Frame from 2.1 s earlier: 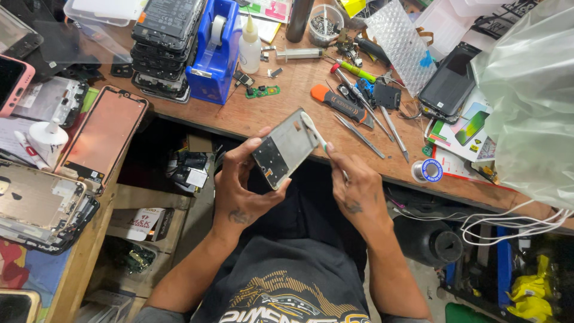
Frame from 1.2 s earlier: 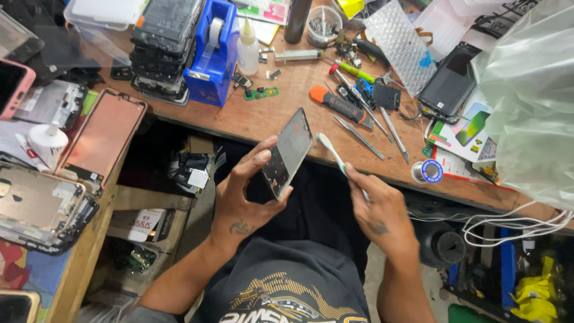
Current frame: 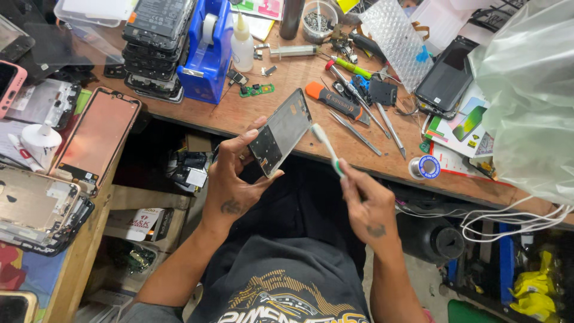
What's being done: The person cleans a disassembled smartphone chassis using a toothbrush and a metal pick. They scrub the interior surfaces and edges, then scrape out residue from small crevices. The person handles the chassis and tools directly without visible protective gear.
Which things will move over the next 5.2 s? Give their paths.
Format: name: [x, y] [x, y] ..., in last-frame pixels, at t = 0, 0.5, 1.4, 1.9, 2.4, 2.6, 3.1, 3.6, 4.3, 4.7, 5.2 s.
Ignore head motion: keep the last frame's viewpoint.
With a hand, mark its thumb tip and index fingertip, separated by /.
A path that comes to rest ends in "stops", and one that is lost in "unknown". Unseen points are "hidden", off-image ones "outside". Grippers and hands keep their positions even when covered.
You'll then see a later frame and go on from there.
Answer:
gray and black phone chassis: [281, 133] [277, 137] [280, 145] [269, 128] [283, 149] [292, 171] [291, 175] [282, 181] [264, 190] [266, 190] [277, 169]
white and green toothbrush: [335, 160] [305, 177] [322, 181] [337, 164] [297, 190] [295, 156] [314, 138] [303, 154] [316, 158] [316, 169] [299, 158]
left hand: [285, 172]/[255, 133] [281, 175]/[246, 134] [295, 178]/[267, 129] [244, 143]/[225, 79] [240, 115]/[277, 92] [251, 132]/[293, 112] [258, 130]/[302, 132] [255, 130]/[300, 124] [232, 137]/[284, 133] [238, 138]/[288, 133] [243, 137]/[270, 111]
right hand: [344, 181]/[343, 162] [320, 198]/[314, 177] [333, 198]/[329, 179] [347, 186]/[346, 165] [314, 211]/[304, 192] [313, 184]/[300, 161] [326, 166]/[316, 138] [324, 176]/[308, 161] [336, 179]/[322, 161] [335, 190]/[325, 177] [307, 177]/[304, 157]

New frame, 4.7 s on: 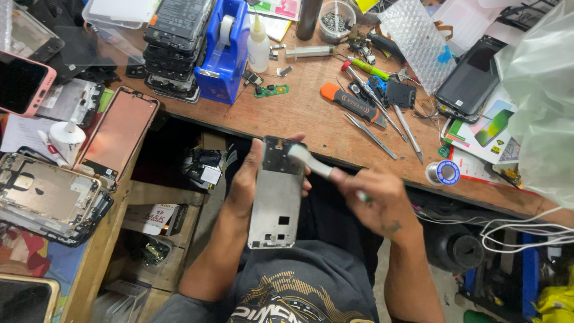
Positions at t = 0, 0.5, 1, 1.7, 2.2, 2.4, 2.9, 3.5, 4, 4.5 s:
gray and black phone chassis: [277, 192] [290, 173] [274, 150] [271, 136] [255, 125] [258, 119] [256, 123] [287, 149] [301, 162] [283, 161]
white and green toothbrush: [328, 173] [311, 161] [333, 201] [305, 203] [336, 167] [307, 202] [330, 164] [319, 162] [322, 172] [312, 175]
left hand: [251, 140]/[301, 136] [256, 140]/[284, 114] [237, 123]/[268, 92] [220, 106]/[262, 74] [197, 95]/[243, 57] [199, 98]/[243, 56] [195, 94]/[242, 54] [244, 116]/[280, 91] [260, 126]/[297, 101] [237, 119]/[282, 96]
right hand: [347, 195]/[337, 182] [319, 181]/[316, 160] [345, 220]/[341, 199] [324, 215]/[311, 191] [344, 194]/[338, 173] [327, 205]/[320, 187] [330, 183]/[328, 168] [323, 183]/[322, 164] [324, 192]/[324, 175] [321, 190]/[321, 178]

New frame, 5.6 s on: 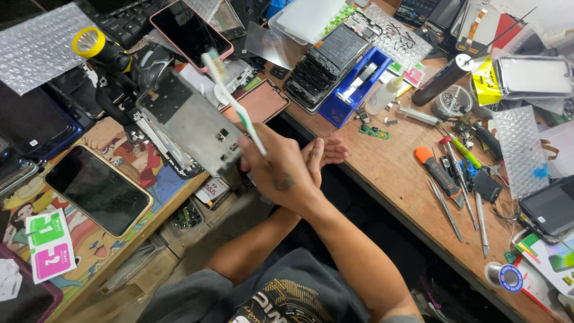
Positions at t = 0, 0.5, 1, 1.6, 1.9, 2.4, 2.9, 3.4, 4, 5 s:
gray and black phone chassis: [191, 124] [180, 128] [215, 123] stops
white and green toothbrush: [240, 112] [210, 115] [441, 168] [439, 163] [446, 178] [407, 217] [474, 254] [448, 221] [447, 202] [378, 203]
small green circuit board: [374, 132] [374, 132] [374, 132] [374, 132] [374, 132] [374, 132] [383, 125] [382, 126] hidden [417, 121]
left hand: [318, 139]/[338, 141] [328, 140]/[340, 140] [365, 71]/[362, 51] [358, 74]/[348, 28] [348, 69]/[334, 19] [385, 150]/[392, 149] [379, 142]/[397, 131] [380, 147]/[400, 133] [379, 134]/[395, 118] [382, 121]/[396, 115]
right hand: [245, 142]/[243, 132] [222, 141]/[221, 123] [439, 183]/[444, 171] [439, 175]/[445, 165] [449, 198]/[454, 186] [419, 245]/[420, 232] [460, 273]/[471, 262] [449, 242]/[458, 230] [446, 220]/[452, 206] [400, 221]/[392, 203]

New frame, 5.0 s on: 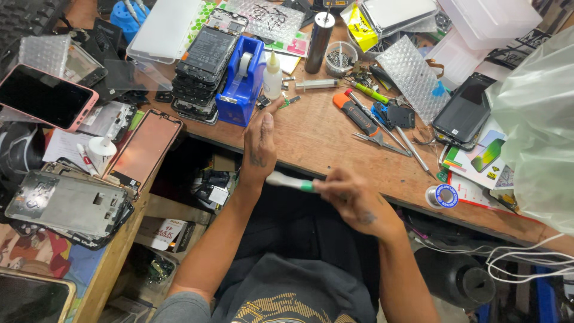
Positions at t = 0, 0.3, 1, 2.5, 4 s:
white and green toothbrush: [305, 186] [350, 127] [322, 133] [320, 173] [370, 146]
left hand: [267, 111]/[282, 98] [268, 112]/[282, 99] [251, 121]/[274, 108] [261, 138]/[280, 128] [217, 68]/[196, 42]
right hand: [331, 193]/[315, 180] [356, 141]/[356, 128] [333, 153]/[329, 145] [341, 186]/[331, 173] [376, 157]/[385, 144]

